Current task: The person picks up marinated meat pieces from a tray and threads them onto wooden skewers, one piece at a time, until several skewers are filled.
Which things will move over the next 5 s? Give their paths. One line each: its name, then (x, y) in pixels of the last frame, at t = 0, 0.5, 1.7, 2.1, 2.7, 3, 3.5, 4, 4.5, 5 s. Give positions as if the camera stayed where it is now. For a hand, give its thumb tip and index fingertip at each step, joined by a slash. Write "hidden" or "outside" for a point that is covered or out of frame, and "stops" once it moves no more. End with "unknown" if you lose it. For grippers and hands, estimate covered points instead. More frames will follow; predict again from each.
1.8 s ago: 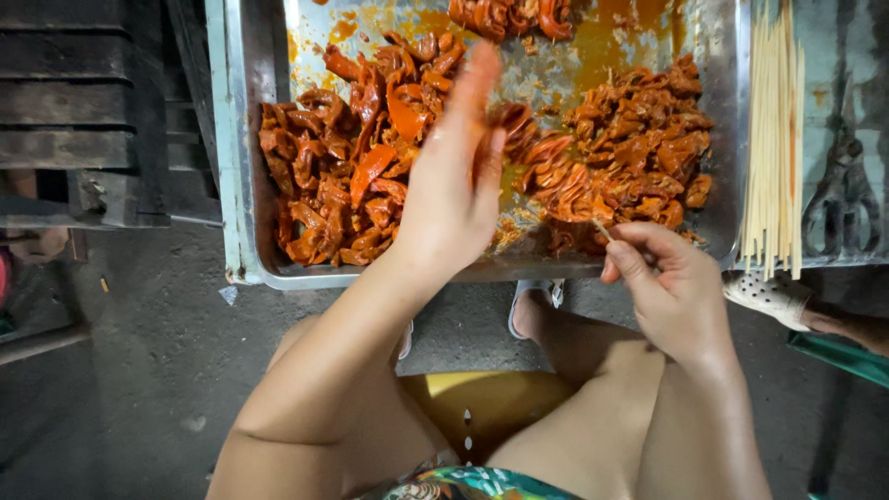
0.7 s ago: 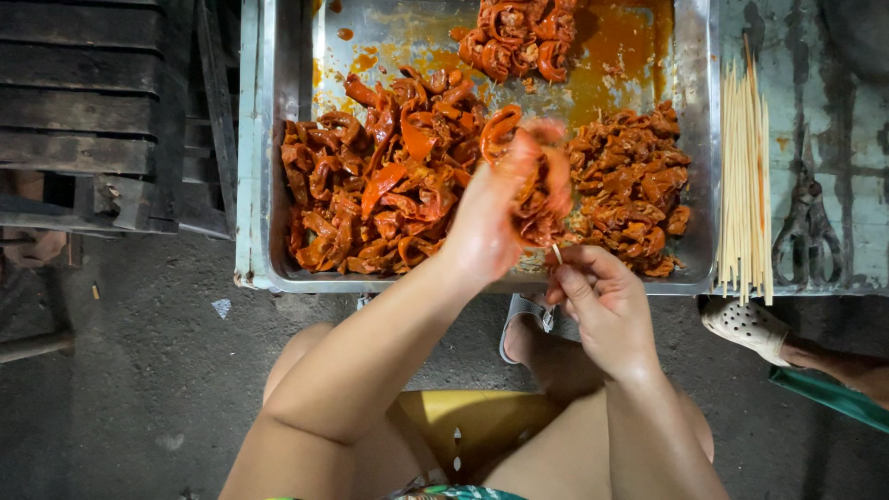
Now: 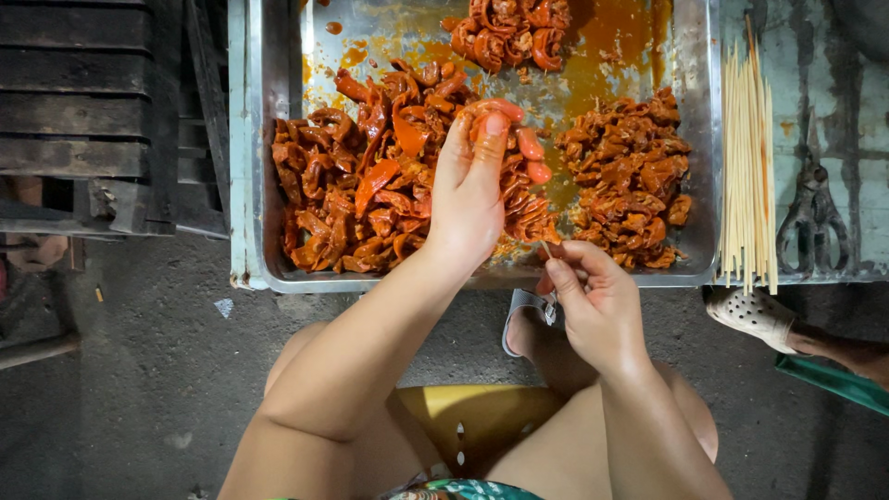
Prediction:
wooden skewer full of marinated meat: (521, 183) (523, 167) hidden (569, 22) stops
thin wooden skewer: hidden hidden hidden hidden (754, 165) (835, 104) (594, 202) (519, 254) (506, 255) (511, 257)
flat orange meat strip: hidden hidden hidden hidden hidden hidden (382, 164) (408, 151) (438, 162) (438, 159)
left hand: (494, 122)/(515, 118) (466, 109)/(507, 72) (538, 241)/(536, 227) (527, 236)/(533, 214) (529, 231)/(536, 205) (454, 203)/(474, 175) (386, 175)/(379, 169) (397, 157)/(400, 141) (433, 181)/(438, 151) (433, 180)/(437, 151)
right hand: (551, 267)/(545, 255) (567, 257)/(561, 245) unknown

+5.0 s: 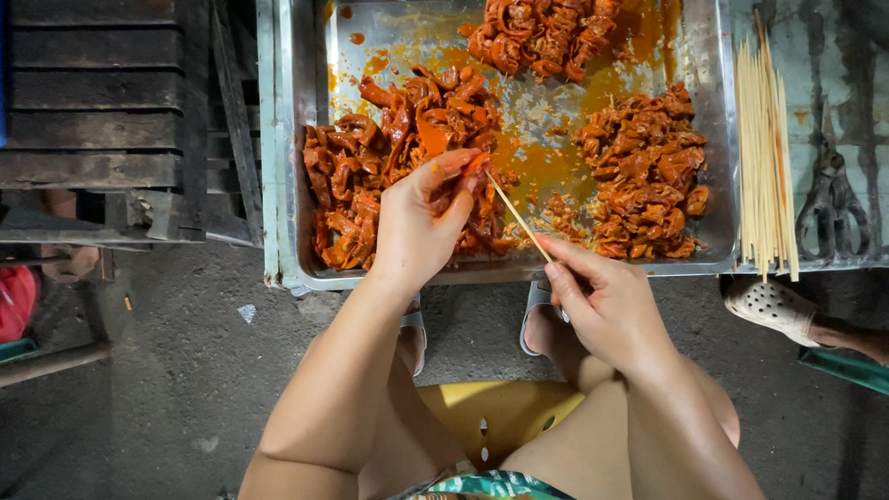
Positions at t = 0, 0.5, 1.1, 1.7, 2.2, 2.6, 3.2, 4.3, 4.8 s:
thin wooden skewer: (546, 257) (551, 262) (561, 265) (560, 254) (592, 257) (691, 206) (657, 216) (601, 244) (605, 242)
flat orange meat strip: (475, 164) (485, 172) (491, 179) (492, 162) (544, 175) (680, 132) (628, 152) (555, 195) (571, 179)
crinkled marinated meat piece: hidden hidden hidden hidden hidden (588, 134) (557, 136) (557, 151) (573, 154)
left hand: (470, 183)/(474, 156) (480, 190)/(485, 162) (472, 183)/(487, 172) (490, 184)/(488, 155) (529, 204)/(539, 161) (590, 136)/(562, 138) (552, 132)/(561, 107) (537, 141)/(558, 129) (555, 172)/(575, 139)
right hand: (549, 269)/(542, 235) (550, 269)/(542, 235) (566, 276)/(553, 243) (565, 272)/(558, 237) (587, 260)/(586, 224) (691, 232)/(697, 195) (665, 245)/(663, 209) (611, 267)/(603, 234) (614, 266)/(609, 231)

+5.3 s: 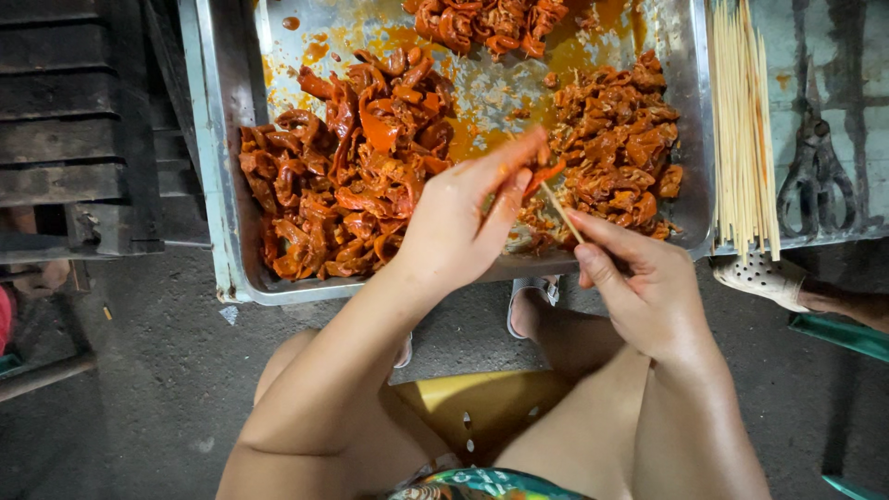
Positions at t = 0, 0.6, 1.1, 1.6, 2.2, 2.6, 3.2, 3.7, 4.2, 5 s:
thin wooden skewer: (578, 236) (678, 170) (662, 181) (620, 200) (618, 204) (620, 200) (621, 199) (624, 188) (606, 206) (592, 219)
flat orange meat strip: (545, 175) (665, 125) (641, 136) (599, 149) (594, 152) (597, 149) (599, 150) (610, 144) (589, 167) (571, 189)
crinkled marinated meat piece: (536, 157) (668, 98) (645, 102) (585, 131) (581, 137) (588, 133) (592, 133) (602, 128) (583, 147) (560, 169)
curled marinated meat piece: hidden (559, 95) (560, 67) (571, 74) (569, 91) (581, 99) (592, 107) (587, 118) (566, 132) (542, 137)
left hand: (521, 182)/(537, 127) (536, 94)/(550, 92) (553, 81)/(567, 39) (558, 83)/(571, 44) (566, 84)/(562, 52) (569, 97)/(575, 72) (569, 119)/(589, 89) (554, 141)/(554, 98) (534, 144)/(520, 97) (524, 143)/(514, 116)
right hand: (583, 251)/(578, 213) (678, 216)/(689, 176) (664, 220)/(669, 181) (628, 234)/(626, 195) (624, 236)/(624, 197) (625, 234)/(626, 195) (630, 235)/(630, 197) (635, 230)/(636, 192) (618, 244)/(619, 206) (609, 251)/(606, 218)

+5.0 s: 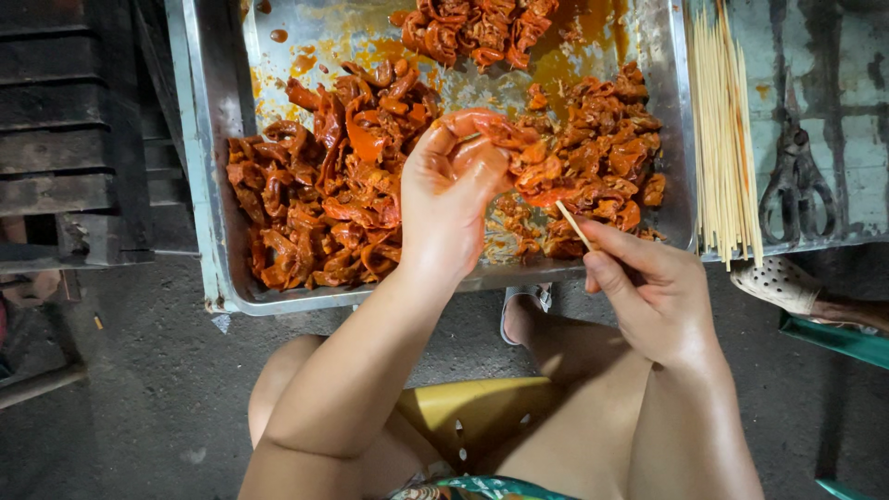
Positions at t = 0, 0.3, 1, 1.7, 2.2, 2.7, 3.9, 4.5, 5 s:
thin wooden skewer: (574, 225) (572, 226) (573, 225) (544, 197) (503, 173) (528, 138) (476, 183) (510, 184) (662, 121)
flat orange meat strip: (553, 196) (548, 195) (546, 192) (544, 201) (502, 161) (549, 190) (511, 224) (538, 221) (680, 180)
crinkled marinated meat piece: (542, 176) (537, 175) (537, 177) (539, 188) (502, 140) (546, 175) (503, 211) (526, 208) (674, 162)
curled marinated meat piece: (521, 146) (513, 143) (520, 148) (532, 178) (491, 126) (540, 161) (495, 200) (516, 195) (669, 146)
narrow orange meat strip: hidden hidden hidden hidden hidden hidden (387, 102) (453, 129) (629, 52)
left hand: (503, 152)/(493, 125) (495, 149)/(478, 122) (498, 160)/(496, 134) (505, 158)/(504, 121) (469, 130)/(498, 119) (455, 153)/(451, 118) (387, 116)/(393, 92) (459, 147)/(462, 99) (568, 131)/(561, 104)
right hand: (591, 257)/(588, 224) (586, 258)/(582, 227) (589, 252)/(585, 217) (563, 237)/(571, 235) (548, 243)/(544, 239) (564, 226)/(564, 228) (540, 249)/(542, 244) (566, 246)/(566, 238) (691, 217)/(694, 210)

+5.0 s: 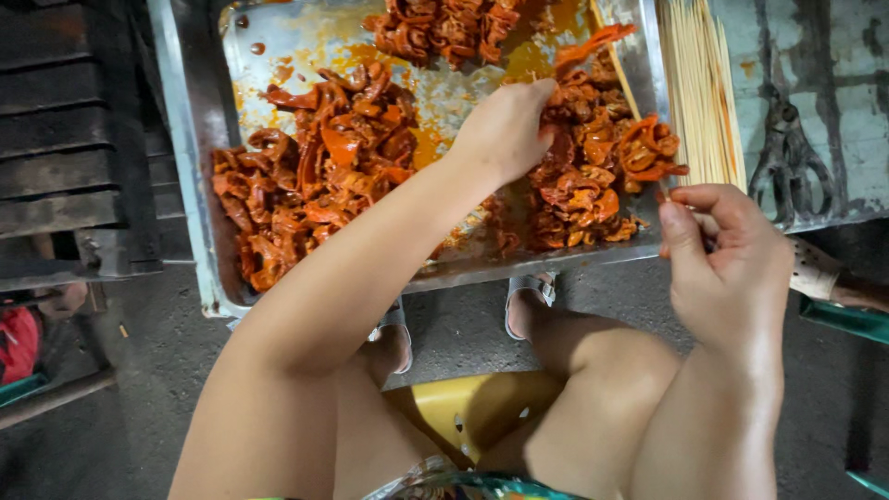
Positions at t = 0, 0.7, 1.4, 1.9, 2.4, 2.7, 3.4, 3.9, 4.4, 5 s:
thin wooden skewer: (633, 111) (549, 151) (540, 169) (531, 164) (532, 168) (546, 154) (625, 119) (565, 154) (553, 163) (556, 152)
flat orange meat strip: (657, 171) (594, 207) (584, 214) (575, 210) (573, 213) (588, 208) (651, 181) (605, 208) stops
crinkled marinated meat piece: (649, 153) (584, 193) (574, 200) (563, 196) (562, 199) (577, 193) (645, 164) (595, 194) (587, 202) (592, 197)
curled marinated meat piece: (643, 136) (573, 180) (561, 189) (552, 183) (551, 187) (566, 179) (638, 147) (584, 181) (574, 189) (579, 182)
narrow orange meat strip: (593, 44) (502, 113) (489, 124) (485, 119) (487, 115) (525, 125) (608, 80) (538, 126) (525, 136) (536, 126)
folded marinated meat piece: (553, 106) (455, 78) (452, 92) (456, 96) (459, 100) (515, 113) (602, 60) (526, 111) (513, 121) (524, 112)
small marinated meat piece: hidden hidden hidden hidden hidden hidden (537, 106) (467, 80) (484, 82) (502, 99)
left hand: (550, 127)/(541, 101) (436, 86)/(435, 56) (438, 81)/(436, 56) (435, 92)/(442, 74) (441, 118)/(451, 82) (490, 140)/(506, 97) (525, 106)/(536, 103) (454, 64)/(456, 57) (455, 76)/(459, 64) (478, 107)/(485, 80)
right hand: (670, 209)/(673, 200) (618, 237)/(617, 225) (606, 242)/(604, 226) (600, 237)/(598, 225) (596, 239)/(594, 228) (613, 236)/(611, 223) (665, 216)/(668, 203) (631, 238)/(631, 224) (622, 242)/(621, 230) (624, 240)/(624, 225)

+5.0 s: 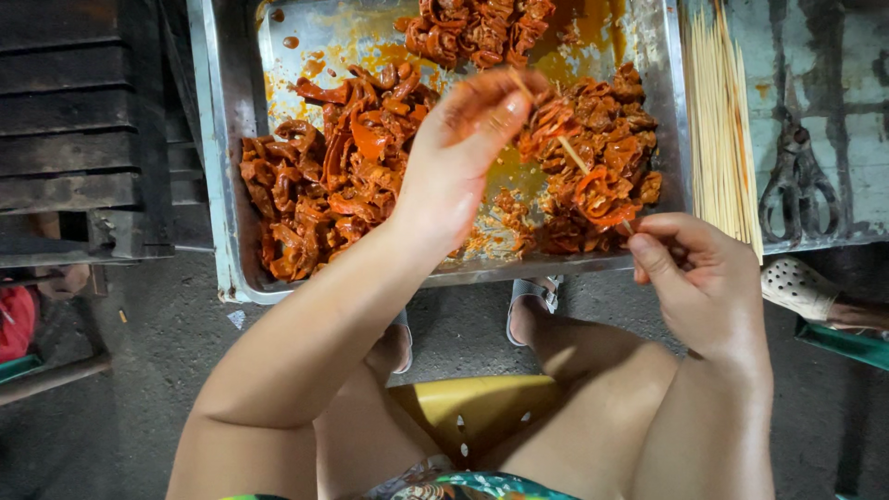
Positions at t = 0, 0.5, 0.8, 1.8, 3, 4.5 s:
thin wooden skewer: (575, 157) (573, 163) (570, 165) (547, 182) (546, 172) (503, 177)
flat orange meat strip: (617, 215) (613, 219) (611, 220) (588, 233) (582, 220) (550, 219)
crinkled marinated meat piece: (607, 201) (603, 206) (602, 207) (578, 220) (575, 206) (535, 208)
curled marinated meat piece: (596, 186) (594, 192) (593, 193) (567, 207) (566, 194) (523, 198)
narrow orange meat strip: (557, 131) (555, 136) (552, 141) (532, 160) (554, 181) (512, 187)
folded marinated meat piece: (547, 117) (545, 121) (543, 127) (519, 146) (543, 165) (501, 178)
small marinated meat piece: (532, 101) (525, 110) (518, 111) (490, 127) (529, 148) (490, 167)
left hand: (511, 106)/(516, 82) (490, 115)/(488, 80) (475, 114)/(474, 84) (475, 119)/(478, 90) (545, 170)/(550, 140) (408, 152)/(424, 128)
right hand: (637, 243)/(636, 230) (631, 247)/(630, 233) (630, 249)/(629, 233) (610, 254)/(611, 240) (604, 247)/(602, 235) (574, 242)/(572, 229)

